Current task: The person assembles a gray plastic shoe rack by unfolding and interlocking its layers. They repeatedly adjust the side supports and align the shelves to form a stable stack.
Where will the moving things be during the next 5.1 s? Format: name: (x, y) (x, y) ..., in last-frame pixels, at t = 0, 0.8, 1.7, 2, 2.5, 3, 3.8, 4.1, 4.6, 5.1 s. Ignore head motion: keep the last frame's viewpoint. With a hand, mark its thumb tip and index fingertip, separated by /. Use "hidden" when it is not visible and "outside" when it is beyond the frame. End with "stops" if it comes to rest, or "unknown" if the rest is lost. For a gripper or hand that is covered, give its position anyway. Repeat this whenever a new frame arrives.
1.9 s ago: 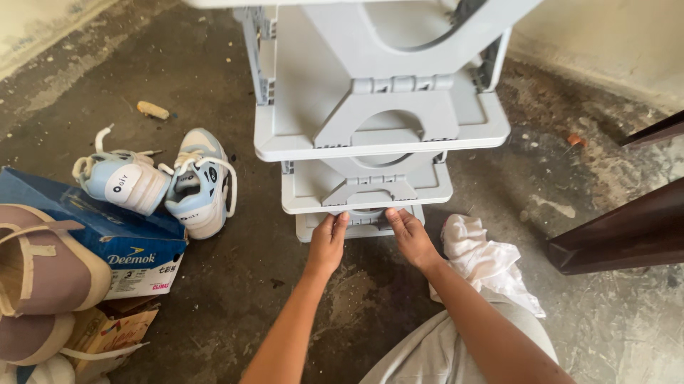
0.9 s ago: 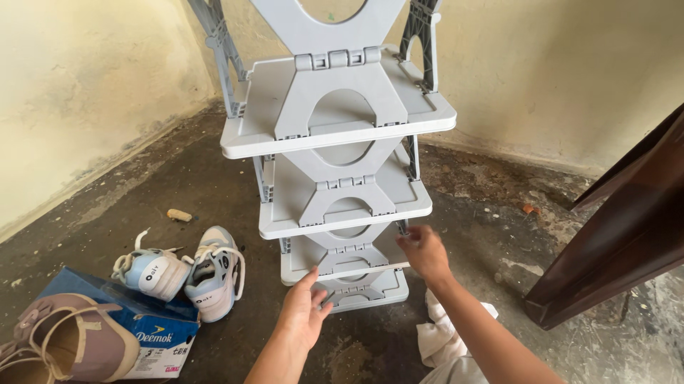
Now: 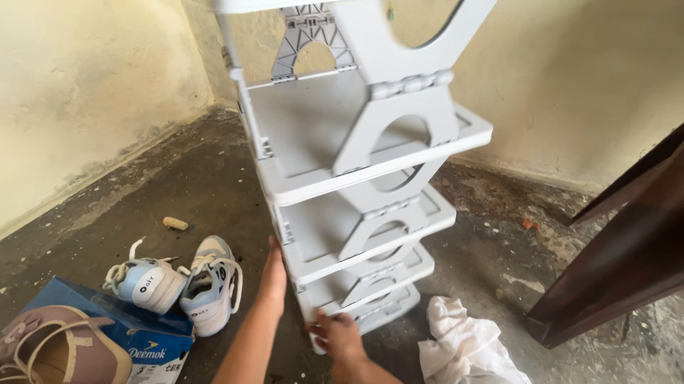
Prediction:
gray plastic folding shoe rack: (358, 203) (359, 200) (355, 194) (361, 208) (358, 220) (359, 219) (360, 223) (360, 223) (361, 229) (352, 224)
left hand: (274, 244)/(287, 240) (308, 294)/(290, 273) (312, 133)/(278, 91) (311, 46)/(317, 105) (306, 54)/(309, 117) (308, 52)/(352, 108) (309, 54)/(352, 116) (309, 63)/(339, 126) (312, 110)/(317, 131) (328, 220)/(327, 240)
right hand: (321, 311)/(320, 317) (413, 250)/(418, 262) (504, 97)/(473, 87) outside/(388, 46) (440, 4)/(386, 63) (430, 16)/(387, 78) (431, 16)/(412, 84) (431, 20)/(408, 89) (451, 72)/(410, 98) (425, 186)/(385, 200)

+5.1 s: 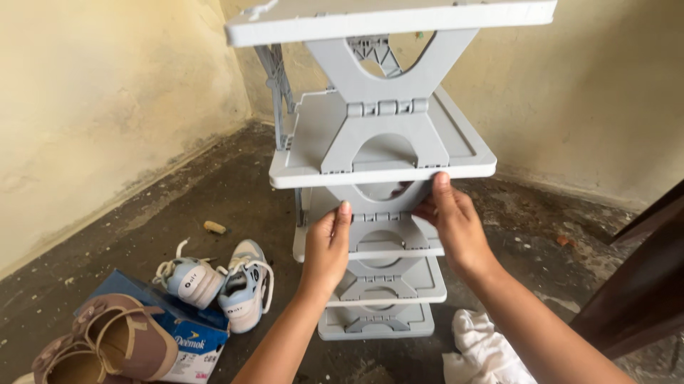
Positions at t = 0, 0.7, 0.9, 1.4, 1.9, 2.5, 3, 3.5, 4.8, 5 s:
gray plastic folding shoe rack: (374, 213) (376, 214) (378, 211) (380, 207) (382, 202) (377, 203) (383, 203) (382, 198) (382, 210) (383, 208)
left hand: (352, 207)/(351, 227) (351, 202)/(349, 233) (354, 199)/(357, 230) (368, 293)/(342, 272) (366, 265)/(366, 273) (369, 265)/(371, 268) (372, 261)/(379, 273) (360, 252)/(371, 257) (359, 302)/(360, 312) (359, 300)/(362, 308)
right hand: (439, 176)/(404, 191) (438, 175)/(402, 198) (432, 167)/(423, 207) (432, 265)/(423, 269) (416, 252)/(408, 276) (417, 246)/(398, 262) (421, 248)/(398, 255) (411, 257)/(393, 259) (399, 301)/(391, 308) (395, 297)/(390, 309)

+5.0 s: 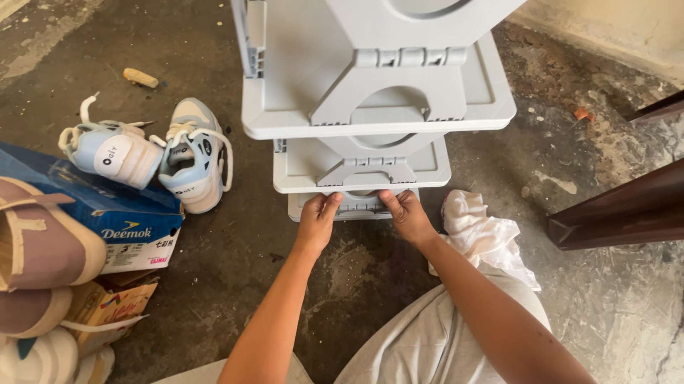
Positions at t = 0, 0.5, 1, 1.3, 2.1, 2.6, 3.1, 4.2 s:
gray plastic folding shoe rack: (376, 75) (376, 78) (362, 84) (362, 75) (371, 106) (376, 75) (377, 72) (364, 118)
left hand: (339, 194)/(342, 201) (337, 196)/(341, 205) (283, 213)/(284, 200) (287, 181)/(283, 177) (273, 115)/(273, 104) (320, 236)/(278, 199) (325, 225)/(279, 198) (348, 257)/(327, 223)
right hand: (382, 192)/(374, 203) (385, 196)/(380, 210) (469, 156)/(436, 159) (441, 157)/(435, 151) (315, 200)/(313, 202) (367, 170)/(361, 169) (365, 163)/(363, 158) (376, 149)/(376, 140)

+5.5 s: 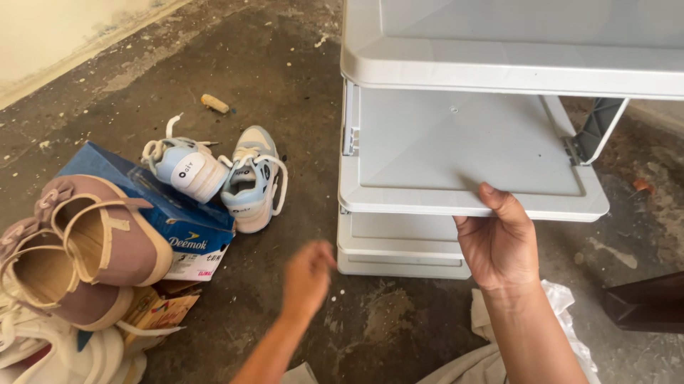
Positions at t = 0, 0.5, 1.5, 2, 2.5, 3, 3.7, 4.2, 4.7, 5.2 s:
gray plastic folding shoe rack: (465, 144) (460, 153) (451, 151) (426, 158) (399, 131) (386, 107) (389, 122) (389, 133) (385, 135) (386, 144)
left hand: (332, 253)/(332, 244) (363, 195)/(319, 162) (347, 213)/(311, 157) (302, 141)/(323, 150) (317, 154)/(328, 142) (322, 139)/(336, 129) (331, 145)/(344, 129) (325, 153)/(345, 143) (322, 159)/(342, 148) (322, 165)/(343, 154)
right hand: (488, 186)/(484, 176) (472, 194)/(468, 186) (507, 201)/(499, 182) (505, 154)/(487, 137) (517, 88)/(476, 94) (395, 250)/(405, 216) (389, 247)/(394, 225) (389, 247)/(393, 228) (378, 246)/(378, 236) (380, 251)/(380, 237)

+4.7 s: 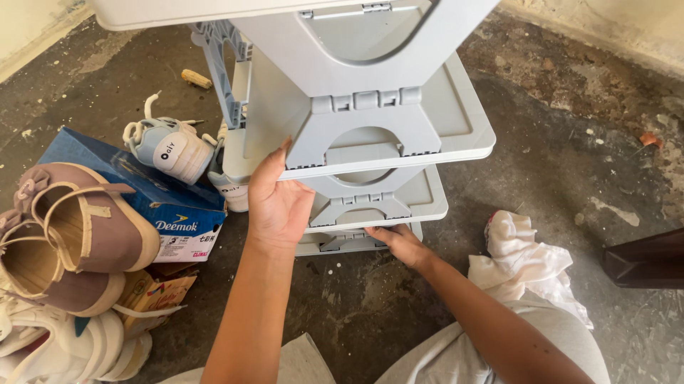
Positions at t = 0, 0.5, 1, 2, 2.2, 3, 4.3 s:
gray plastic folding shoe rack: (361, 112) (364, 122) (362, 123) (359, 128) (368, 129) (339, 136) (371, 136)
left hand: (280, 148)/(302, 134) (281, 154)/(304, 141) (281, 154)/(303, 141) (280, 163)/(299, 147) (304, 166)/(321, 147) (339, 186)/(352, 155) (189, 128)/(266, 128)
right hand: (367, 228)/(371, 216) (370, 233)/(373, 218) (364, 236)/(364, 227) (425, 228)/(403, 208) (446, 184)/(422, 183) (409, 230)/(399, 217) (517, 67)/(495, 68)

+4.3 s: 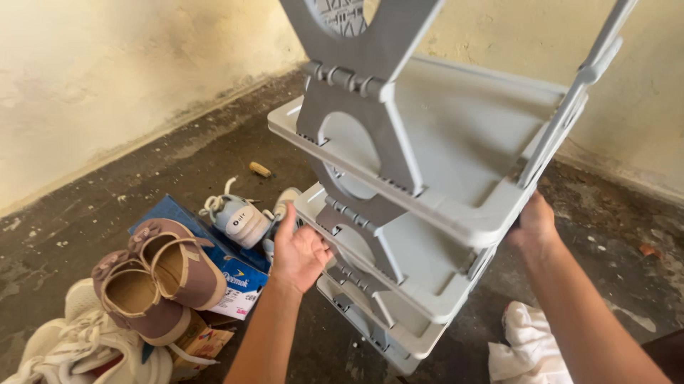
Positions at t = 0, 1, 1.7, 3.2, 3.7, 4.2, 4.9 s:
gray plastic folding shoe rack: (411, 219) (425, 208) (426, 220) (426, 216) (426, 218) (428, 210) (442, 174)
left hand: (285, 202)/(334, 207) (360, 223)/(368, 214) (362, 229)/(369, 217) (365, 232)/(371, 217) (363, 234)/(372, 219) (312, 227)/(316, 231) (357, 186)/(363, 195)
right hand: (521, 178)/(505, 177) (413, 311)/(419, 297) (414, 322)/(413, 317) (417, 324)/(415, 308) (424, 326)/(420, 312) (478, 297)/(467, 296) (503, 217)/(494, 220)

